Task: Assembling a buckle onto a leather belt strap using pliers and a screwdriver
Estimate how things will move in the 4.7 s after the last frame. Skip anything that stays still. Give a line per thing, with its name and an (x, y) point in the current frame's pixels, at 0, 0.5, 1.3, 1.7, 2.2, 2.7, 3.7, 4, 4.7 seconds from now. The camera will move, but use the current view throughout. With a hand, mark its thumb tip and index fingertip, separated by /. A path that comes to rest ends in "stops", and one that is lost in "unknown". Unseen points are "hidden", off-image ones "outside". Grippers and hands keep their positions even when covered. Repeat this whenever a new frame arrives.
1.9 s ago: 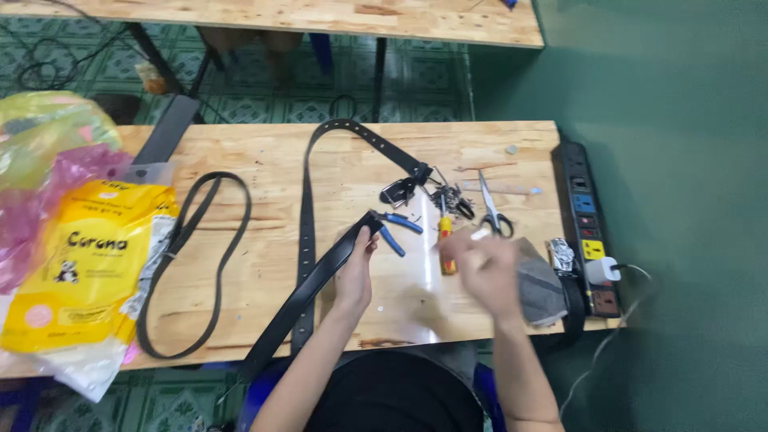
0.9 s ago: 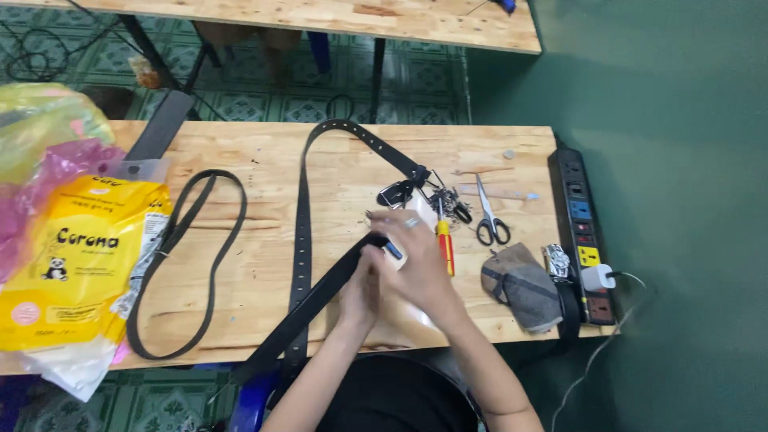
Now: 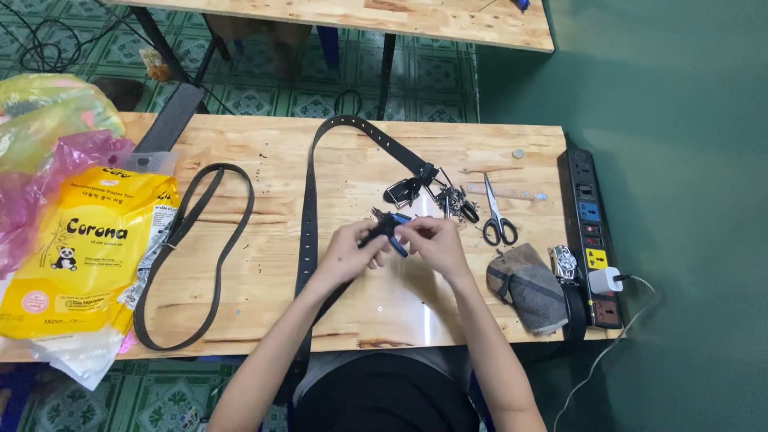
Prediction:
plain black leather belt strap: (332, 295) (357, 197) (356, 199) (336, 263) (335, 267) (334, 268) (335, 268) (333, 271) (378, 189)
metal buckle with black leather tab: (402, 191) (402, 194) (391, 195) (391, 199) (384, 198) (382, 194) (437, 171) (447, 169) (415, 195)
left hand: (387, 239)/(384, 228) (376, 206)/(360, 203) (384, 215)/(366, 199) (382, 206)/(376, 192) (382, 206)/(374, 193) (378, 202)/(370, 191) (372, 199)/(378, 198) (378, 204)/(374, 197) (387, 196)/(377, 184)
right hand: (397, 230)/(398, 235) (414, 189)/(426, 183) (406, 185)/(403, 189) (404, 194)/(400, 193) (386, 208)/(390, 198) (378, 208)/(387, 190) (431, 182)/(436, 178) (436, 183)/(444, 174) (418, 199)/(424, 187)

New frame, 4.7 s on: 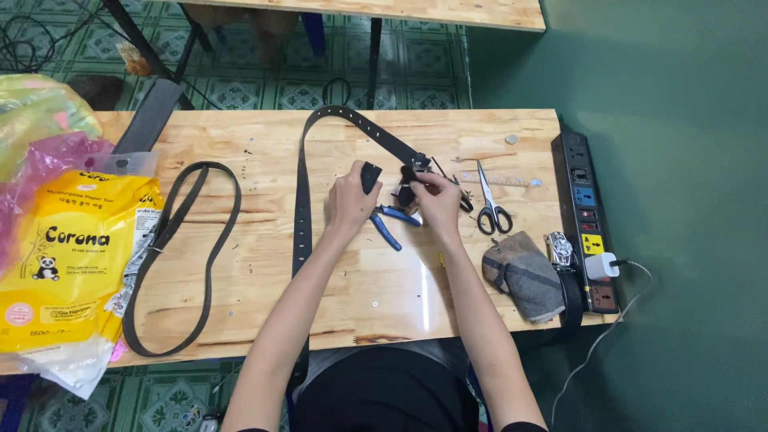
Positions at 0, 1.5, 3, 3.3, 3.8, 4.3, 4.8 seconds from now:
plain black leather belt strap: (368, 179) (332, 273) stops
left hand: (377, 186)/(367, 174) (379, 192)/(367, 180) (378, 204)/(376, 188) (376, 202)/(374, 188) (370, 199)/(370, 190) stops
right hand: (409, 187)/(415, 175) (377, 194)/(374, 192) (383, 200)/(379, 196) (383, 196)/(376, 195) (372, 205)/(373, 198) (372, 205)/(371, 199) (377, 202)/(377, 205)

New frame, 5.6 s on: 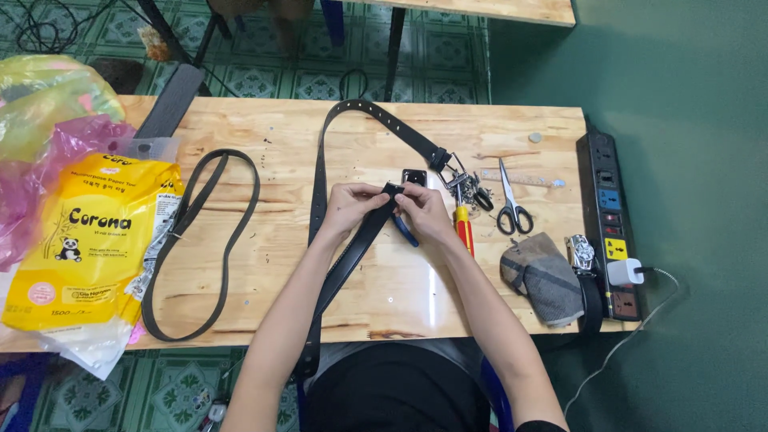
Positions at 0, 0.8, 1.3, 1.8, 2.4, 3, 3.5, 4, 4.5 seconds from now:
left hand: (392, 196)/(384, 188) (385, 193)/(381, 177) (391, 195)/(392, 183) (386, 195)/(386, 188) (388, 200)/(391, 191) (389, 202)/(392, 191) (383, 212)/(389, 202) (385, 213)/(385, 206) (383, 208)/(385, 211)
right hand: (397, 197)/(393, 200) (432, 189)/(429, 179) (420, 195)/(423, 188) (419, 184)/(424, 178) (421, 177)/(428, 173) (417, 177)/(425, 173) stops

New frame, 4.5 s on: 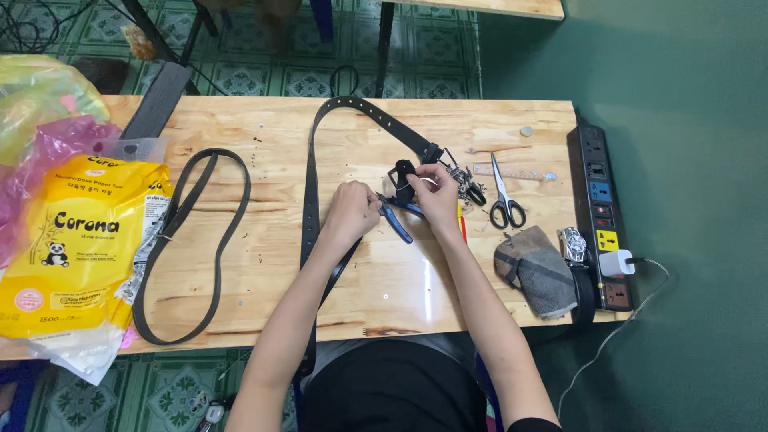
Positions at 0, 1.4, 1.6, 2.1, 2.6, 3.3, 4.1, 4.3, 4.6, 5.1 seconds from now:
left hand: (376, 204)/(378, 207) (370, 167)/(380, 176) (382, 182)/(384, 175) (389, 191)/(388, 178) (389, 193)/(384, 176) (383, 191)/(382, 172) stops
right hand: (408, 176)/(415, 171) (412, 169)/(419, 163) (405, 176)/(413, 165) (397, 185)/(412, 162) (392, 189)/(407, 164) (392, 187)/(406, 165) (400, 183)/(410, 167) (396, 186)/(416, 156) (394, 182)/(400, 166) (394, 180)/(394, 170)

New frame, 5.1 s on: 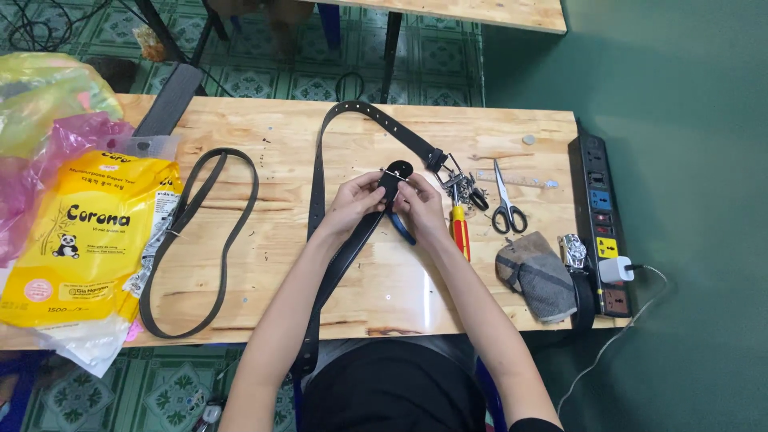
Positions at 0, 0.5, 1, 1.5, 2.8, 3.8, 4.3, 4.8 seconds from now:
right hand: (399, 182)/(399, 173) (401, 185)/(402, 177) (402, 183)/(404, 176) (394, 189)/(408, 174) (412, 185)/(408, 169) (394, 196)/(402, 172) (393, 197)/(400, 176) (401, 192)/(405, 178)

